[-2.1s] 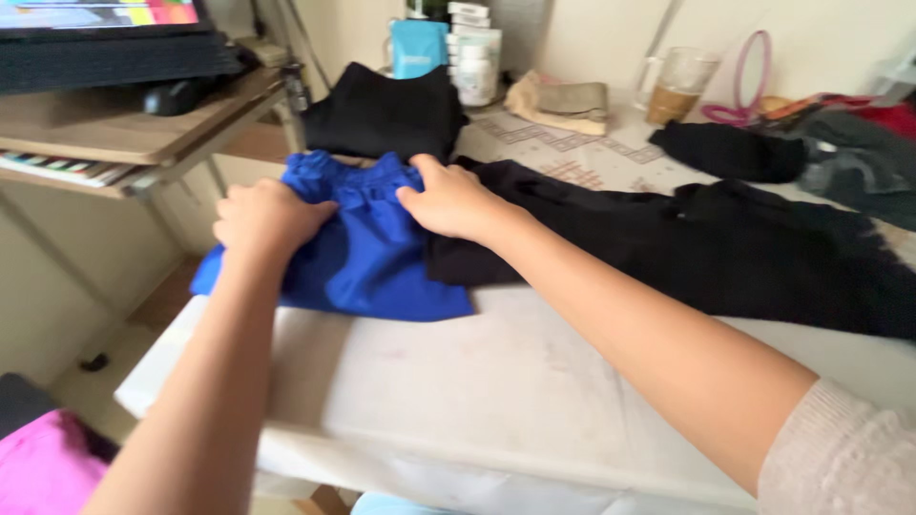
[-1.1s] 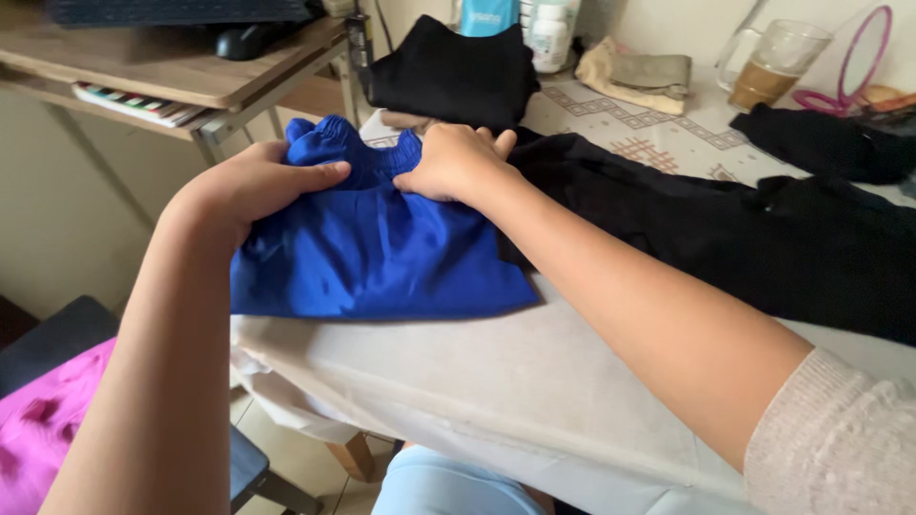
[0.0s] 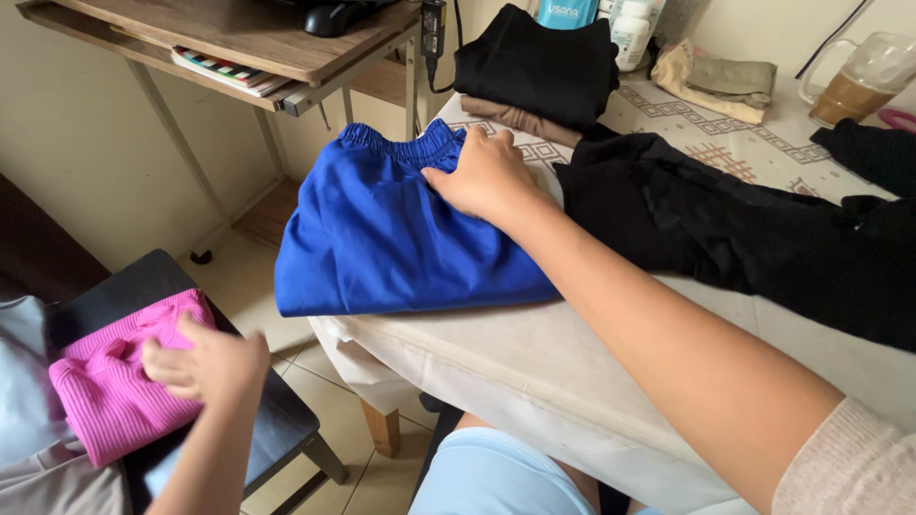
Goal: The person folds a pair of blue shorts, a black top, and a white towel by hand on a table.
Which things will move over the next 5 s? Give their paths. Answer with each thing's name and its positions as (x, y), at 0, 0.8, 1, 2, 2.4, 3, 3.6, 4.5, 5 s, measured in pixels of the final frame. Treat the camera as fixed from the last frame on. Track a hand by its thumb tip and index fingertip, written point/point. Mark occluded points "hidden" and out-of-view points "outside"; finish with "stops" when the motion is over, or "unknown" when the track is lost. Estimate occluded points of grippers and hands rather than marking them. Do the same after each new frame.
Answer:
blue shorts: (401, 233) (432, 218) (432, 218) (432, 218) (432, 218) (432, 218) (411, 213) (170, 264) (187, 431)
folded pink ribbed top: (132, 375) (141, 372) (138, 372) (113, 330) (113, 320) outside stops
left hand: (243, 335)/(172, 341) (206, 409)/(176, 371) (169, 419)/(142, 369) (136, 378)/(140, 324) (141, 367)/(147, 312) (195, 192)/(239, 243) (359, 172)/(360, 206) (102, 258)/(119, 244) (105, 440)/(111, 434)
right hand: (426, 175)/(483, 133) (219, 206)/(168, 143) (144, 337)/(108, 281) (199, 402)/(201, 359) (231, 444)/(211, 396) (197, 406)/(172, 403) (470, 179)/(522, 152) (204, 213)/(214, 201) (200, 388)/(197, 384)

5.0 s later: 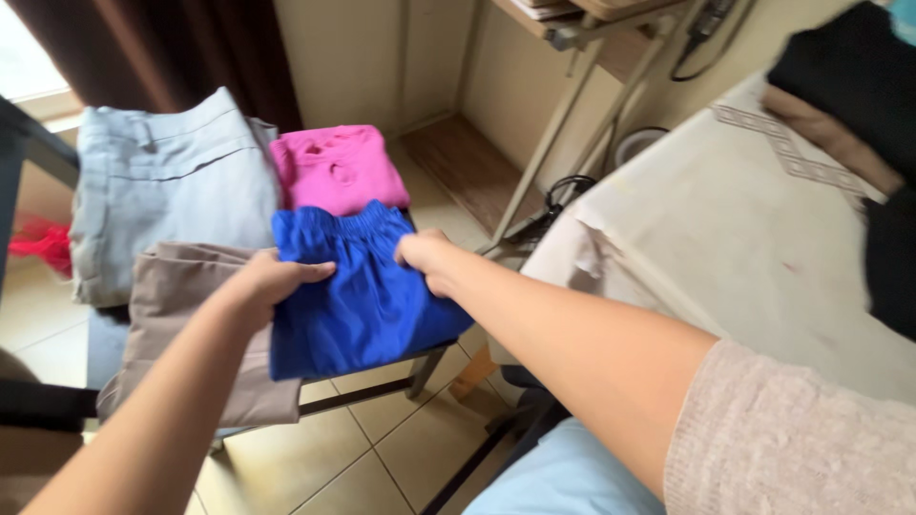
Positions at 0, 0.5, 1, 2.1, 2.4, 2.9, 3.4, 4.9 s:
blue shorts: (358, 290) (365, 283) (389, 284) stops
stack of folded black and brown clothes: (852, 89) (852, 89) (852, 89) (852, 89) (852, 89) (859, 86) (838, 91) (674, 25)
left hand: (332, 264)/(331, 262) (339, 256)/(287, 233) (420, 34)/outside (853, 53)/(852, 48) (824, 13)/(771, 37) (823, 30)/(765, 55) (821, 50)/(767, 70) outside
right hand: (398, 260)/(392, 256) (402, 287)/(417, 228) (447, 164)/(447, 124) outside outside (891, 110)/(888, 131) (865, 116)/(850, 124) outside/(710, 20)

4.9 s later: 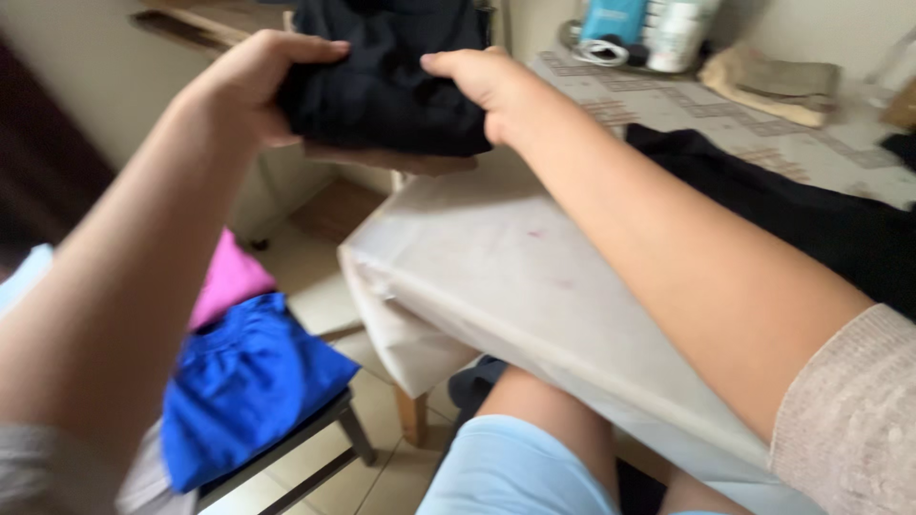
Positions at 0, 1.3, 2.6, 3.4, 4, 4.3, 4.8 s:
stack of folded black and brown clothes: (389, 86) (33, 501) hidden hidden hidden hidden hidden
black striped top: (787, 200) hidden outside (874, 253) (775, 219) (740, 222) (744, 224)
left hand: (341, 47)/(358, 57) outside/(3, 500) (649, 217)/(655, 155) (525, 163)/(562, 142) (453, 127)/(470, 120) (482, 68)/(508, 55) (607, 156)/(611, 125)
right hand: (424, 56)/(430, 69) (102, 469)/(124, 457) (688, 162)/(669, 149) (838, 299)/(818, 250) (904, 303)/outside outside outside

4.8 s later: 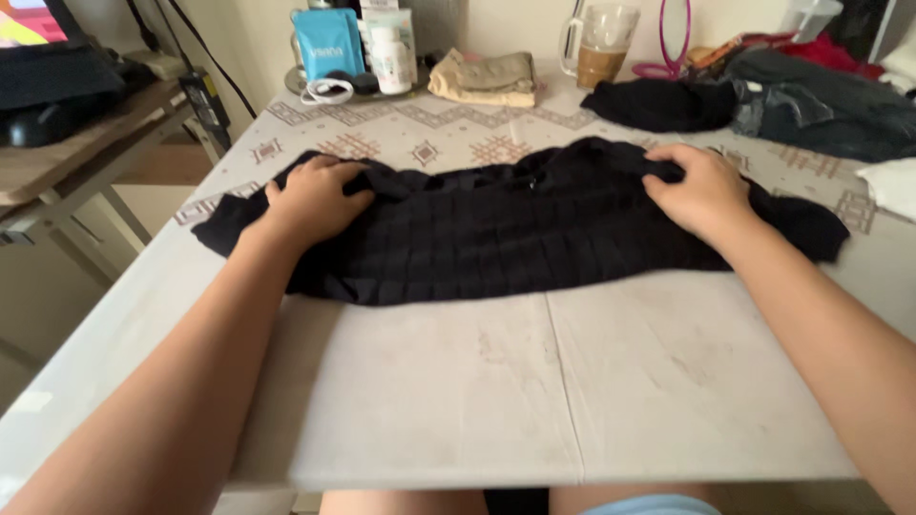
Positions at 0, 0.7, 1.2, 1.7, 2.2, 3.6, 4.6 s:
black striped top: (508, 226) (513, 233) (524, 228) (527, 229) (530, 218) (542, 237) (493, 242)
left hand: (369, 204)/(363, 172) (418, 241)/(416, 210) (406, 216)/(389, 191) (403, 208)/(388, 185) (348, 211)/(333, 190) (335, 221)/(336, 206) (309, 214)/(314, 167)
right hand: (646, 187)/(651, 160) (674, 211)/(677, 169) (782, 148)/(795, 137) (808, 146)/(826, 147) (828, 137)/(827, 134) outside/(858, 86) (612, 176)/(603, 143)

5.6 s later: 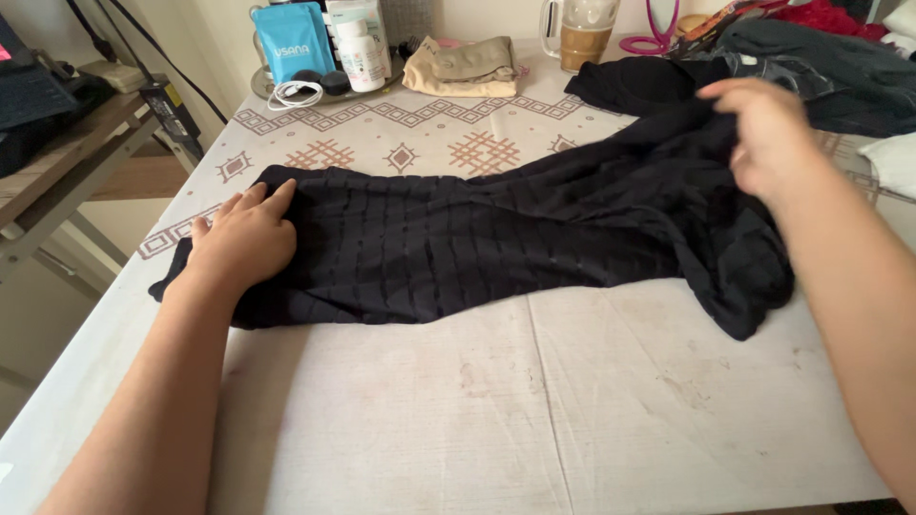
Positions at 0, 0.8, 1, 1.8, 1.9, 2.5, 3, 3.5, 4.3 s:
left hand: (275, 224)/(289, 180) (355, 201)/(363, 172) (352, 195)/(355, 174) (343, 192)/(342, 162) (347, 193)/(350, 174) (345, 192)/(348, 174) (314, 192)/(315, 163) (318, 196)/(322, 170) (318, 196)/(320, 169)
right hand: (727, 107)/(719, 83) (712, 111)/(708, 74) (727, 106)/(719, 65) (751, 104)/(786, 69) (764, 105)/(801, 88) (714, 143)/(745, 95) (807, 66)/(816, 46) (736, 115)/(734, 76) (737, 118)/(743, 116)

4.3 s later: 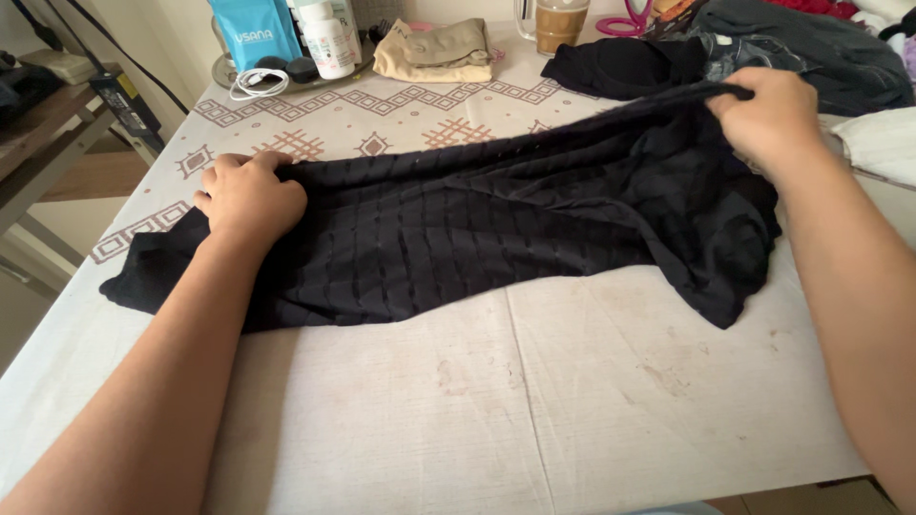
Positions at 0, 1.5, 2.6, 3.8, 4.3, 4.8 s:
left hand: (285, 190)/(287, 161) (291, 186)/(287, 160) (300, 189)/(286, 163) (299, 157)/(293, 160) (288, 184)/(297, 154) (269, 162)/(281, 142)
right hand: (714, 101)/(719, 98) (680, 148)/(693, 95) (657, 150)/(676, 136) (730, 91)/(735, 51) (676, 122)/(696, 92) (670, 149)/(682, 123)

